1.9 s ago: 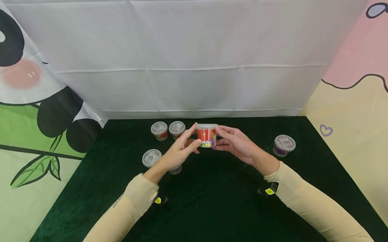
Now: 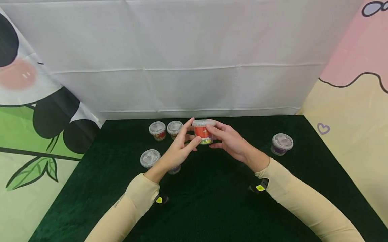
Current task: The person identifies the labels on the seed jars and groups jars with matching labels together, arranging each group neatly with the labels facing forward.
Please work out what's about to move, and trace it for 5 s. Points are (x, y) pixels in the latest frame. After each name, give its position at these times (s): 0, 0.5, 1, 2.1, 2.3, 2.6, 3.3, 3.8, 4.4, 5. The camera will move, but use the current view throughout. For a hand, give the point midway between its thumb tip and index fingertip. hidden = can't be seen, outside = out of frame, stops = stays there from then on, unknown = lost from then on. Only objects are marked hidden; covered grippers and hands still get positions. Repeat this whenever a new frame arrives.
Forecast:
left hand: (191, 128) (192, 127) (193, 129) (185, 122) (185, 121) (186, 122) (186, 124) (186, 123) (186, 122) (185, 119)

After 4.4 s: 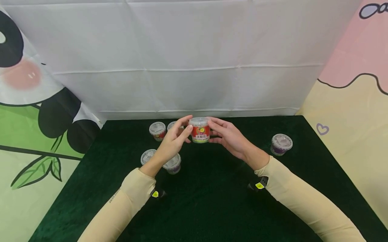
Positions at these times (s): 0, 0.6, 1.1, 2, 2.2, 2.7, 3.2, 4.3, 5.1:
seed jar with red label: (200, 130) (199, 127) (197, 121) (194, 127) stops
left hand: (186, 122) (185, 119) (185, 114) (185, 123) (186, 127) (187, 127) (187, 129) (187, 130) (243, 146)
right hand: (202, 120) (201, 118) (199, 113) (194, 122) (195, 124) (194, 125) (193, 125) (193, 125) (256, 130)

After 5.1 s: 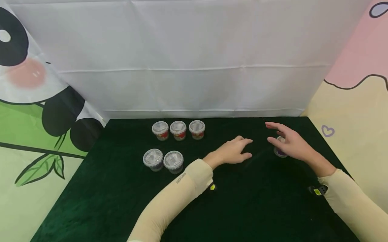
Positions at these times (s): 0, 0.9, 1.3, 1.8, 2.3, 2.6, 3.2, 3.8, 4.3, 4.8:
seed jar with purple label: (283, 147) (286, 146) (285, 146) (285, 146) (272, 142) (260, 138) (230, 131) (204, 133) (203, 138) (204, 139)
left hand: (246, 147) (277, 150) (277, 150) (276, 148) (262, 138) (250, 132) (218, 126) (192, 128) (192, 133) (194, 133)
right hand: (259, 132) (285, 143) (285, 144) (286, 143) (272, 136) (261, 132) (231, 126) (208, 126) (205, 130) (206, 131)

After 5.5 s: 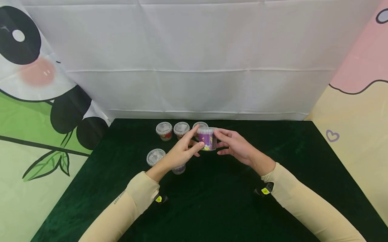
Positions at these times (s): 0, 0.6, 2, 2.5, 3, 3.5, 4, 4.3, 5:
seed jar with purple label: (207, 139) (209, 138) (209, 136) (209, 137) (206, 137) (206, 139) (206, 140) (206, 142) (204, 149)
left hand: (197, 134) (197, 132) (198, 129) (196, 129) (193, 129) (194, 130) (194, 130) (194, 133) (193, 142)
right hand: (208, 131) (208, 131) (210, 128) (208, 128) (208, 129) (208, 130) (207, 130) (207, 132) (203, 142)

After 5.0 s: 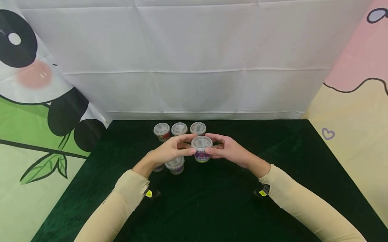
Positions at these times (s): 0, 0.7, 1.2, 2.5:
seed jar with purple label: (202, 149) (197, 157) (196, 160) (196, 160)
left hand: (190, 142) (190, 155) (189, 157) (189, 158)
right hand: (201, 142) (195, 155) stops

